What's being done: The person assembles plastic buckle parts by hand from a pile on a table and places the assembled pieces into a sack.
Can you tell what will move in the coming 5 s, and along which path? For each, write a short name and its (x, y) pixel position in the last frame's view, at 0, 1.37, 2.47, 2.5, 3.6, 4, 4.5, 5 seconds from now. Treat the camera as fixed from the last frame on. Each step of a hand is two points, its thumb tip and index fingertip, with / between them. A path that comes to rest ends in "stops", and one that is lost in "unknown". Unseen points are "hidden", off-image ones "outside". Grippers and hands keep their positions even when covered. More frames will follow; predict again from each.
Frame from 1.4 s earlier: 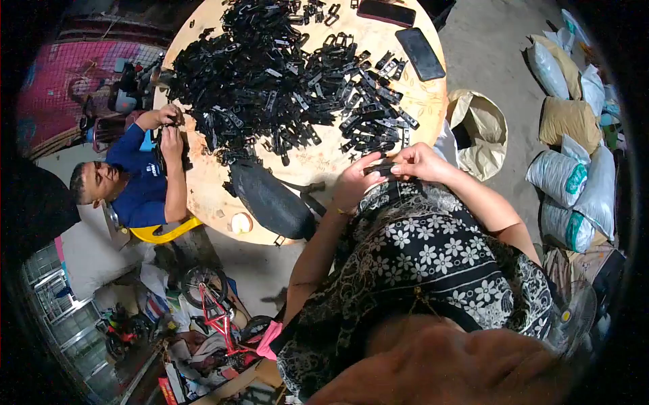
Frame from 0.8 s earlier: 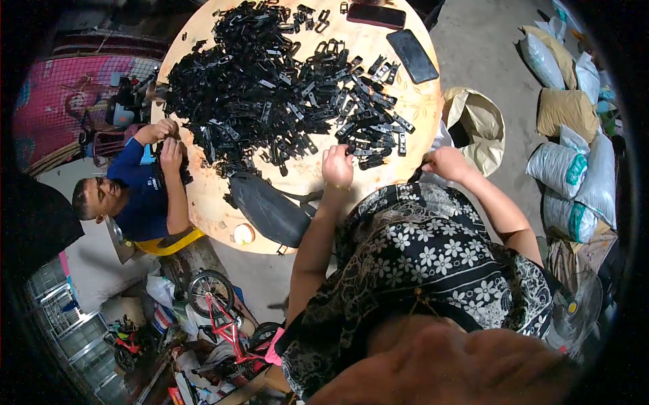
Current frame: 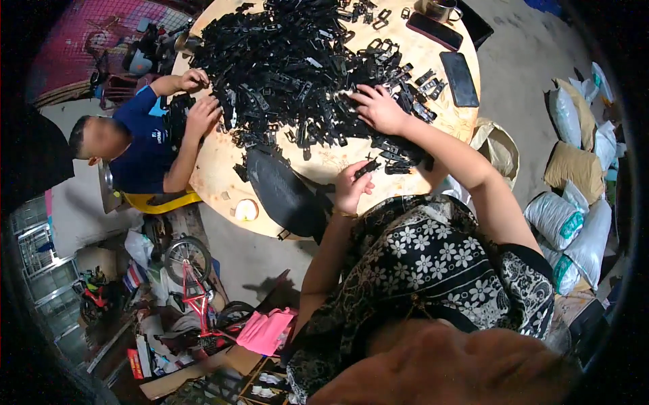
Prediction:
black plastic buckle base: (366, 169) (378, 167) (385, 184) (385, 183) (404, 170) (396, 165) (412, 180) hidden
left hand: (369, 174)/(368, 164) (375, 171)/(375, 160) (376, 185)/(377, 178) (376, 185)/(376, 177) (394, 171)/(396, 161) (388, 166)/(392, 156) (404, 181)/(407, 171) (401, 187)/(407, 175)
right hand: (361, 117)/(362, 111) (393, 98)/(381, 91) (382, 41)/(379, 32) (381, 46)/(379, 38) (411, 133)/(404, 126) (412, 167)/(407, 160) (432, 197)/(425, 184) (417, 204)/(411, 192)

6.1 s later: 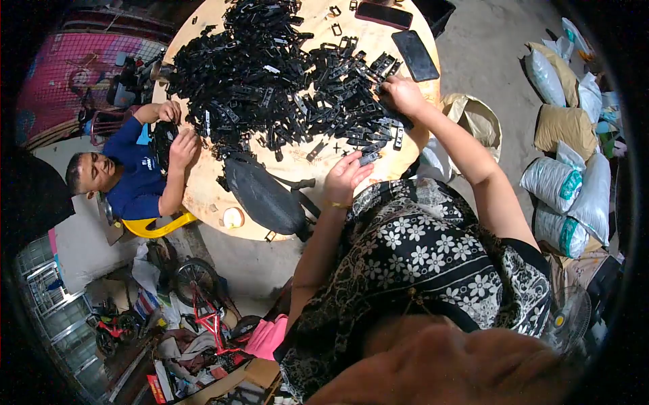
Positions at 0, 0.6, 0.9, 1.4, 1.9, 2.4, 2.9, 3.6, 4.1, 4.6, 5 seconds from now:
black plastic buckle base: (368, 158) (345, 148) (354, 152) (354, 160) (377, 176) (401, 170) hidden hidden hidden hidden hidden
black plastic buckle base: hidden hidden hidden hidden hidden hidden (329, 167) (343, 166) (343, 165) (341, 153) (346, 149)
small black plastic buckle piece: hidden (354, 135) (362, 146) (361, 155) hidden hidden hidden hidden hidden hidden hidden
left hand: (354, 161)/(359, 153) (337, 155)/(337, 144) (346, 157)/(347, 145) (355, 164)/(349, 151) (376, 177)/(374, 164) (364, 153)/(361, 144) (330, 168)/(327, 161) (344, 169)/(343, 159) (342, 167)/(343, 159) (331, 157)/(335, 148) (336, 155)/(339, 145)
right hand: (389, 94)/(385, 88) (359, 129)/(361, 129) (366, 150)/(372, 151) (367, 160)/(371, 160) (391, 175)/(388, 172) (406, 154)/(409, 151) (350, 111)/(344, 105) (358, 100)/(350, 96) (370, 93)/(368, 89) (350, 94)/(350, 92) (354, 146)/(353, 146)

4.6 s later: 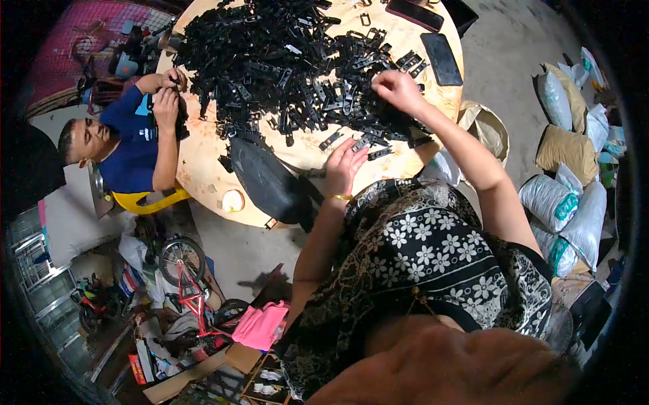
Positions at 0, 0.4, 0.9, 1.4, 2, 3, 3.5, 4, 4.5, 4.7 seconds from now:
black plastic buckle base: (360, 145) (367, 142) (363, 143) (371, 139) (386, 147) (422, 168) hidden hidden hidden hidden
black plastic buckle base: (380, 153) (380, 153) (380, 153) (380, 153) hidden (379, 152) (362, 146) (362, 139) (375, 143) (372, 144)
small black plastic buckle piece: hidden hidden hidden hidden hidden hidden hidden (378, 114) (381, 139) (378, 136)
left hand: (350, 148)/(354, 139) (356, 147)/(359, 136) (360, 147)/(358, 135) (358, 144)/(363, 135) (371, 148)/(375, 140) (373, 160)/(372, 151) (352, 143)/(358, 142) (360, 144)/(354, 129) (372, 151)/(364, 130) (372, 149)/(362, 128)
right hand: (377, 87)/(378, 84) (377, 141)/(375, 140) (382, 126)/(387, 120) (402, 98)/(394, 84) (395, 155)/(387, 140) (424, 148)/(428, 150) (396, 82)/(390, 77) (385, 108)/(387, 110) (387, 135)/(392, 138) (384, 140)/(391, 140)

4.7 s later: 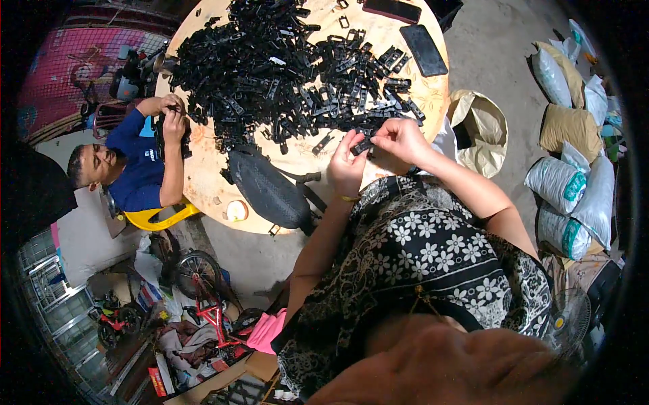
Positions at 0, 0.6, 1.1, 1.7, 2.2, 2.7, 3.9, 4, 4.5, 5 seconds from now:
black plastic buckle base: (361, 146) (355, 149) (350, 151) (351, 145) (359, 145) (374, 155) hidden hidden hidden hidden
black plastic buckle base: hidden hidden hidden hidden hidden hidden (331, 178) (328, 179) (329, 179) (333, 157)
left hand: (364, 151)/(352, 131) (362, 150)/(364, 139) (345, 156)/(346, 147) (339, 153)/(343, 139) (358, 150)/(355, 137) (370, 156)/(366, 140) (325, 173)/(324, 166) (323, 177)/(320, 168) (329, 181)/(327, 174) (337, 160)/(329, 153)
right hand: (375, 140)/(382, 140) (369, 133)/(370, 130) (352, 134)/(356, 141) (361, 132)/(359, 133) (367, 142)/(366, 137) (388, 153)/(387, 153) (344, 147)/(338, 143) (333, 146)/(325, 143) (279, 141)/(278, 135) (343, 127)/(339, 122)

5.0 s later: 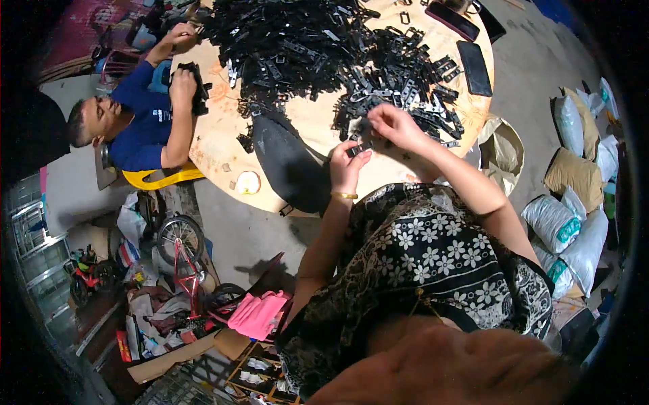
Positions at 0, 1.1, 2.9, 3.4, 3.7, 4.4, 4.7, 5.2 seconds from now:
black plastic buckle base: (358, 149) (383, 149) (435, 173) hidden hidden hidden hidden hidden
black plastic buckle base: hidden (334, 114) (330, 111) (378, 122) (390, 129) (399, 136) (403, 142) (394, 142)
left hand: (362, 153)/(355, 144) (374, 151)/(375, 143) (338, 115)/(331, 114) (379, 129)/(384, 119) (387, 133)/(392, 122) (381, 127)/(387, 119) (388, 132)/(396, 129) (389, 140)/(398, 132)
right hand: (376, 122)/(373, 117) (390, 100)/(399, 90) (447, 178)/(448, 170) (391, 137)/(388, 135) (399, 137)/(398, 128) (417, 144)/(417, 135) (418, 152)/(415, 141) (411, 159)/(404, 146)

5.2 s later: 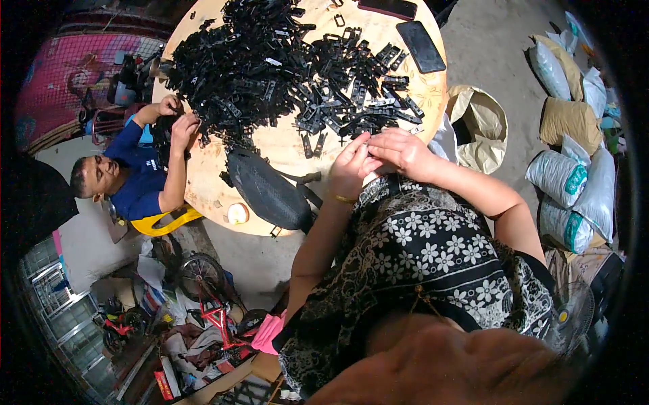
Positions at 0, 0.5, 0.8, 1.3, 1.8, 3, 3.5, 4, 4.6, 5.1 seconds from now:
black plastic buckle base: (363, 147) (358, 149) (347, 144) (362, 149) (382, 161) hidden hidden hidden hidden hidden
black plastic buckle base: hidden hidden hidden hidden hidden (347, 155) (351, 165) (351, 168) (366, 179) (341, 141)
left hand: (360, 146)/(368, 135) (350, 153)/(351, 142) (336, 148)/(340, 138) (356, 150)/(356, 140) (377, 165)/(373, 145) (349, 158)/(347, 149) (350, 169)/(350, 160) (351, 170)/(348, 160) (364, 181)/(362, 173) (332, 148)/(330, 139)
right hand: (385, 160)/(374, 148) (347, 103)/(352, 96) (360, 135)/(354, 123) (379, 156)/(368, 146) (392, 164)/(399, 170) (379, 117)/(370, 115) (322, 131)/(306, 121) (363, 128)/(361, 123) (276, 141)/(273, 139) (358, 133)/(351, 130)

